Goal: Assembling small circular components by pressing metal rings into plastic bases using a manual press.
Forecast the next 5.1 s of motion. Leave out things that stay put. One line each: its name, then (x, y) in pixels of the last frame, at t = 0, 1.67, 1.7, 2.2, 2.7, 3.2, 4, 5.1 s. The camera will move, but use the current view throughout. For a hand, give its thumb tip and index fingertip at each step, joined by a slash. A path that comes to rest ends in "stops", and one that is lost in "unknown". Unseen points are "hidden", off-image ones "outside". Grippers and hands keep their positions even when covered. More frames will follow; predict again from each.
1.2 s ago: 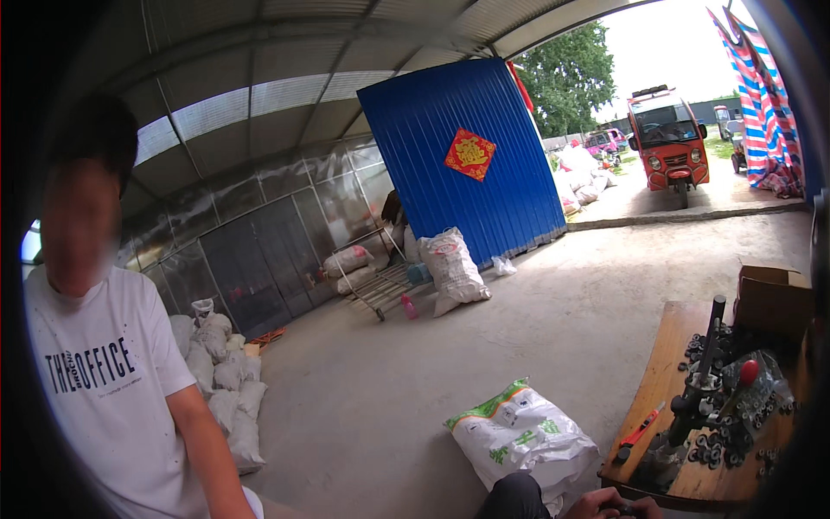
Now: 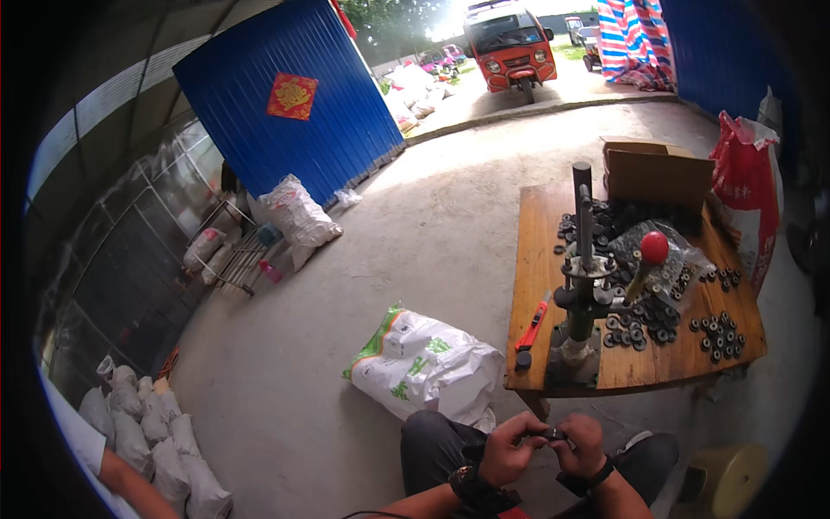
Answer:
black round plastic wheel assembly: (554, 433) (548, 440) (548, 439) (531, 431) (537, 432) (543, 432) (528, 359) (463, 417)
left hand: (538, 439)/(543, 429) (533, 454)/(539, 427) (532, 452)/(538, 425) (524, 440)/(522, 423) (526, 437)/(530, 430) (535, 441)/(539, 434) (522, 370)/(524, 360) (465, 416)/(457, 415)
right hand: (543, 446)/(555, 433) (571, 439)/(564, 431) (570, 439)/(563, 431) (541, 436)/(536, 426) (549, 433)/(546, 425) (555, 433)/(552, 429) (557, 438)/(557, 432) (546, 439)/(543, 431)

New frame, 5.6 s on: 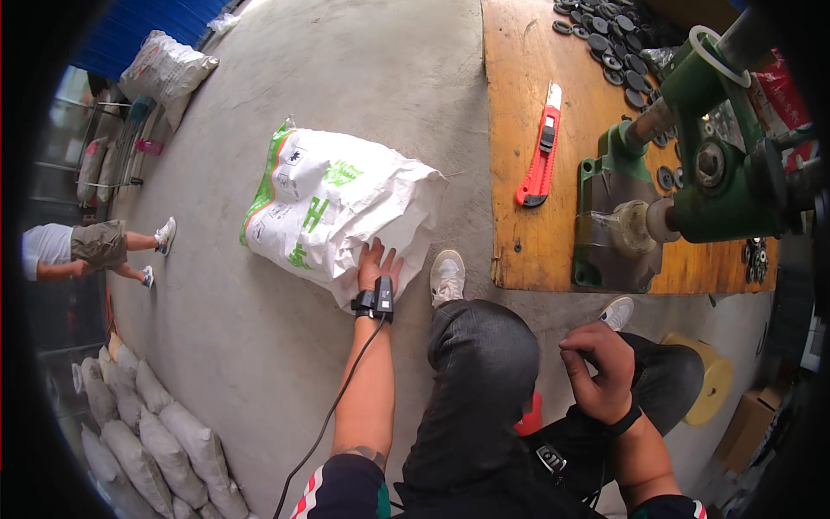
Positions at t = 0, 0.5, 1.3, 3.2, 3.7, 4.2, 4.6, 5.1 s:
black round plastic wheel with metal ring: hidden hidden hidden (659, 334) (665, 332) (666, 332) (669, 346) (672, 359)
white and green woven sack: (344, 211) (318, 208) (325, 207) stops
left hand: (374, 239)/(370, 241) (321, 228)/(324, 220) (650, 345)/(664, 330) (643, 335)/(650, 325) (647, 337)/(660, 315) (649, 344)/(664, 315) (658, 356)/(675, 326) (657, 371)/(676, 344)
right hand: (567, 351)/(568, 343) (565, 348)/(566, 340) (693, 217)/(691, 207) (667, 334)/(679, 319) (666, 346)/(686, 322) (661, 340)/(690, 320) (661, 345)/(686, 328) (663, 352)/(689, 343)

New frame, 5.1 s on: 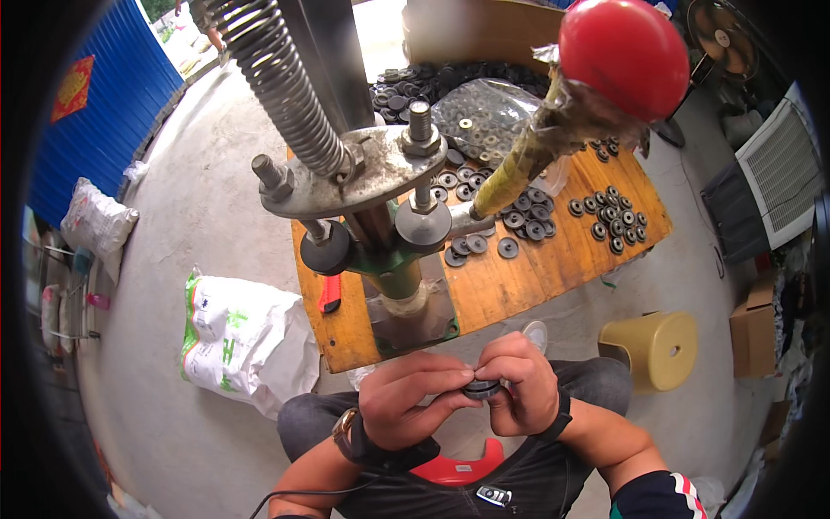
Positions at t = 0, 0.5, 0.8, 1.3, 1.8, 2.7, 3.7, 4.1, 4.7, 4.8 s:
black round plastic wheel with metal ring: (480, 387) (480, 388) (466, 362) (383, 308) (397, 286) (416, 289) (405, 286) (371, 317) (431, 374) (433, 375)
press lever with red ball knob: (551, 127) (551, 127) (551, 127) (551, 127) (573, 164) (578, 309) (585, 246) (525, 156) stops
left hand: (475, 400)/(467, 375) (473, 399)/(462, 381) (466, 382)/(449, 360) (402, 325)/(384, 293) (423, 296)/(402, 264) (435, 308)/(407, 272) (433, 292)/(410, 264) (378, 336)/(367, 302) (425, 394)/(421, 344) (427, 395)/(424, 346)
right hand: (477, 382)/(482, 369) (488, 377)/(480, 373) (470, 369)/(466, 353) (513, 281)/(508, 260) (719, 118)/outside (539, 380)/(533, 373) (655, 263)/(616, 149) (690, 334)/(723, 291) (446, 390)/(432, 353) (448, 390)/(435, 353)

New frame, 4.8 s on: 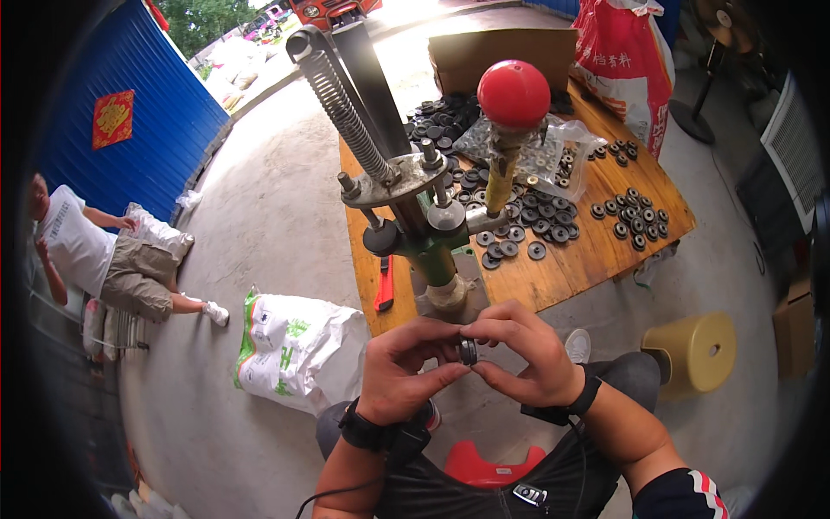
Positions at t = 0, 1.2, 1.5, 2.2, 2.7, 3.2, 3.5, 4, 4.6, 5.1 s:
black round plastic wheel with metal ring: (467, 350) (508, 352) (501, 348) (501, 341) (503, 326) (495, 328) (494, 338) (481, 353) stops
left hand: (463, 371)/(460, 328) (497, 370)/(498, 338) (491, 362)/(493, 342) (488, 352)/(488, 331) (492, 342)/(492, 316) (490, 346)/(482, 311) (492, 352)/(486, 321) (479, 366)/(474, 343) (475, 374)/(470, 340) (475, 376)/(467, 341)
right hand: (480, 365)/(466, 326) (506, 363)/(513, 342) (501, 358)/(513, 342) (502, 350)/(510, 333) (506, 336)/(513, 311) (499, 346)/(494, 325) (505, 348)/(496, 327) (490, 365)/(483, 335) (498, 371)/(487, 335) (528, 356)/(500, 353)

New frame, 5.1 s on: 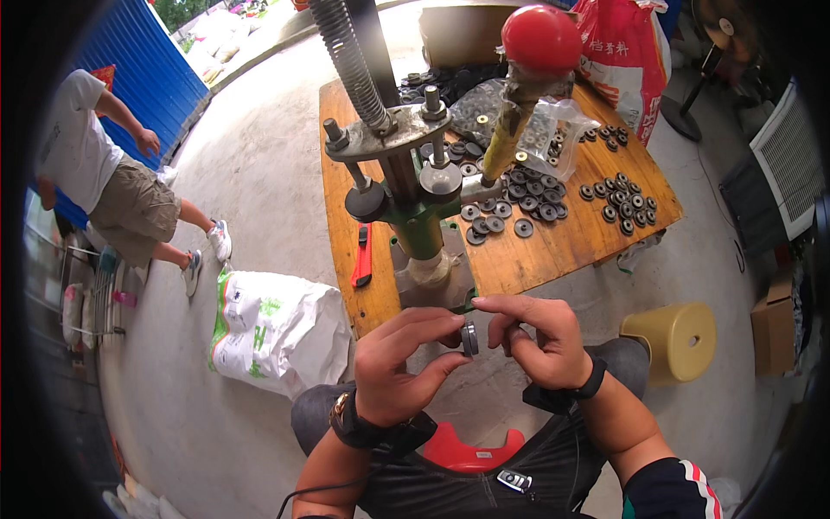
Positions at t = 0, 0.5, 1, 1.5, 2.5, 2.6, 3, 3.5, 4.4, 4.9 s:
black round plastic wheel with metal ring: (469, 339) (467, 342) (488, 340) (481, 356) hidden hidden hidden hidden (232, 252) (492, 330)
left hand: (462, 358)/(455, 320) (462, 359)/(454, 322) (476, 366)/(474, 330) (476, 361)/(474, 347) unknown
right hand: (518, 337)/(489, 333) (517, 338)/(495, 343) (482, 354)/(475, 317) (487, 360)/(490, 340) (495, 335)/(487, 319) (495, 335)/(487, 319) (498, 333)/(489, 318) (494, 332)/(486, 315) (491, 339)/(484, 322) (488, 351)/(517, 292)

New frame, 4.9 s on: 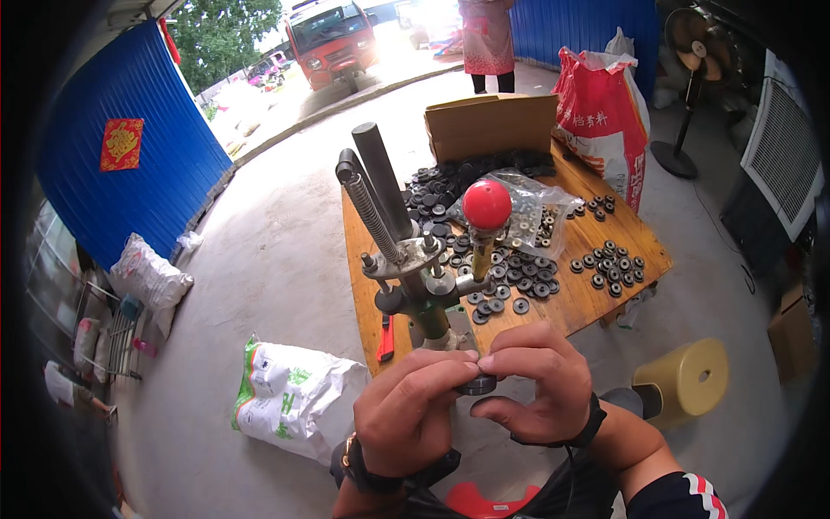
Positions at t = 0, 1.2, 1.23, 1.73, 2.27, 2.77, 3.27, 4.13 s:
black round plastic wheel with metal ring: (476, 383) hidden hidden hidden (504, 399) (491, 400) (478, 391) (480, 391)
left hand: (451, 379)/(463, 359) outside outside outside (497, 417)/(492, 393) (482, 413)/(491, 380) (480, 406)/(470, 370) (474, 403)/(466, 372)
right hand: (477, 399)/(488, 357) outside outside outside (503, 400)/(501, 368) (487, 424)/(495, 372) (534, 385)/(509, 393) (535, 387)/(496, 384)

